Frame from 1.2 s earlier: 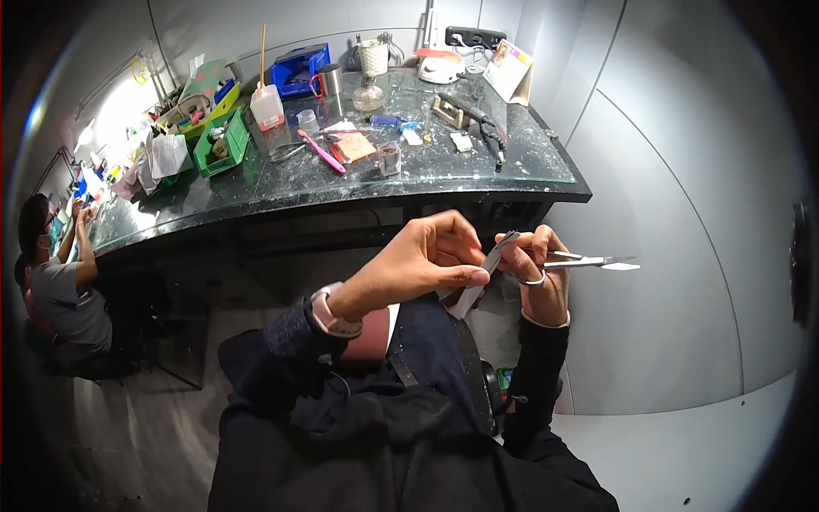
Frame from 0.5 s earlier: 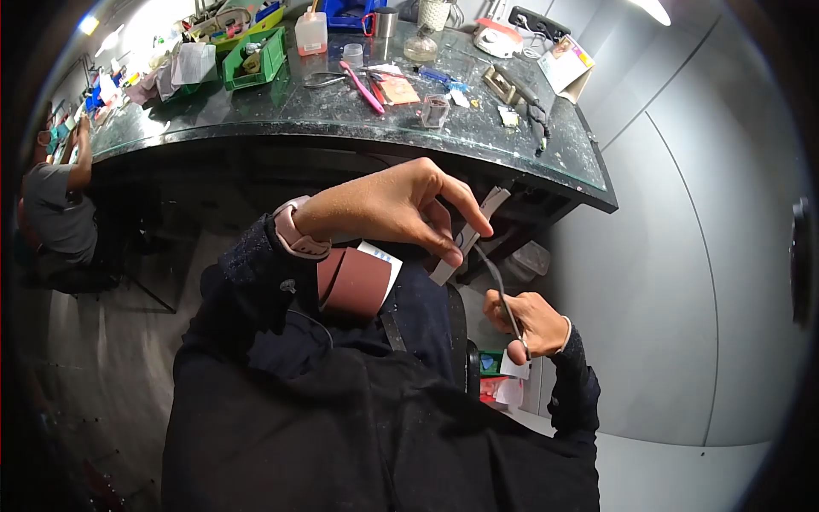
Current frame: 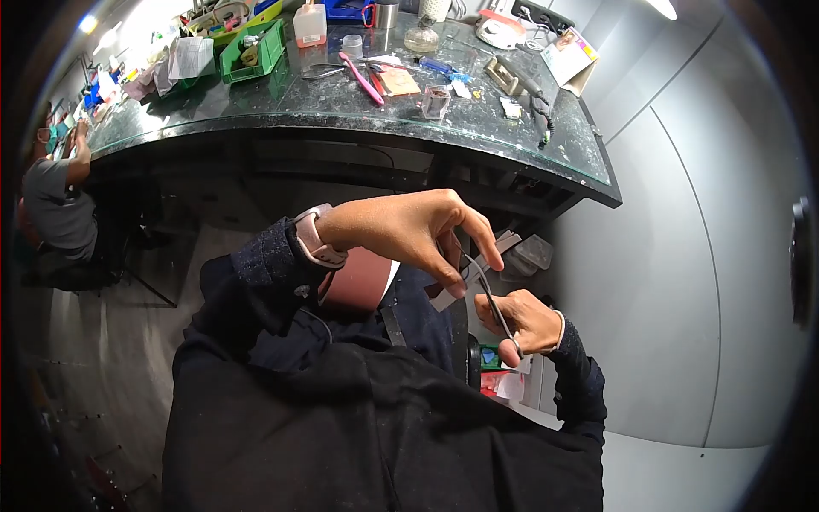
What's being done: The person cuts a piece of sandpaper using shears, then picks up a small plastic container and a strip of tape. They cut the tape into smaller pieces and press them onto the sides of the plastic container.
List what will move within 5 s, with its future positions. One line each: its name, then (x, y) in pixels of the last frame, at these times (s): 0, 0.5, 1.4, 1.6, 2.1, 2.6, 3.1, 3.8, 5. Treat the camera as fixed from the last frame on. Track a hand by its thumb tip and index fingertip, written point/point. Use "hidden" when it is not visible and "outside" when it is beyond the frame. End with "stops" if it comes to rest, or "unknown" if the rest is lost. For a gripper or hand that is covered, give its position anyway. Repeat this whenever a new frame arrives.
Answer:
metal scissors: (491, 302) (485, 317) (503, 341) (592, 275) (587, 262) (562, 265) (564, 210) (510, 158) (482, 137)
grey sandpaper strip: (471, 271) (469, 280) (462, 262) (465, 271) (457, 251) (471, 243) (477, 183) (459, 99) (448, 96)
left hand: (457, 295)/(496, 274) (454, 306)/(489, 285) (448, 288)/(485, 257) (446, 299)/(482, 270) (461, 250)/(469, 214) (477, 227)/(480, 218) (471, 163)/(456, 151) (446, 120)/(443, 109) (449, 117)/(433, 92)
right hand: (508, 367)/(502, 322) (486, 367)/(487, 325) (482, 357)/(496, 317) (523, 255)/(546, 260) (504, 255)/(540, 260) (487, 240)/(521, 245) (502, 179)/(528, 194) (482, 105)/(501, 123) (462, 97)/(476, 101)

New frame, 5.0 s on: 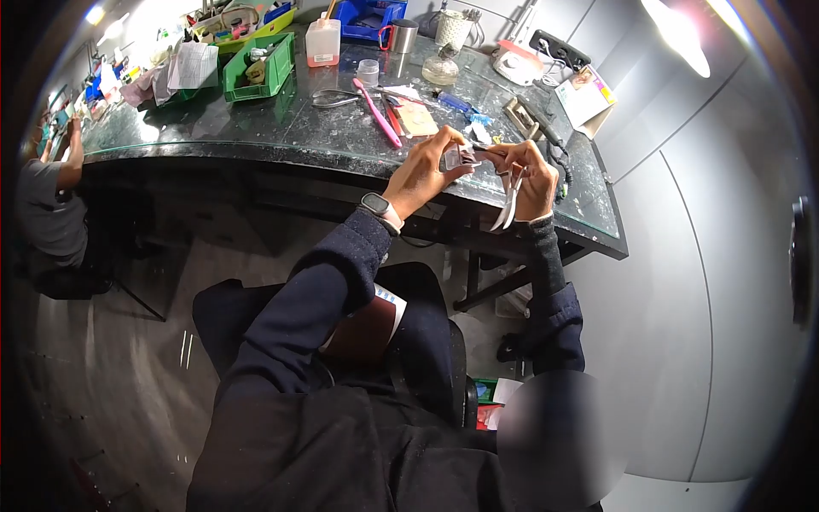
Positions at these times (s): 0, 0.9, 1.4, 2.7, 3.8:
metal scissors: (509, 201) (481, 212) (459, 159) (507, 166) (467, 323)
left hand: (473, 172)/(459, 142) (469, 172)/(465, 157) (469, 170)/(465, 150) (479, 164)/(467, 124) (478, 163)/(467, 111)
right hand: (492, 154)/(507, 160) (491, 171)/(491, 169) (493, 156)/(485, 148) (469, 153)/(474, 136) (426, 311)/(433, 302)

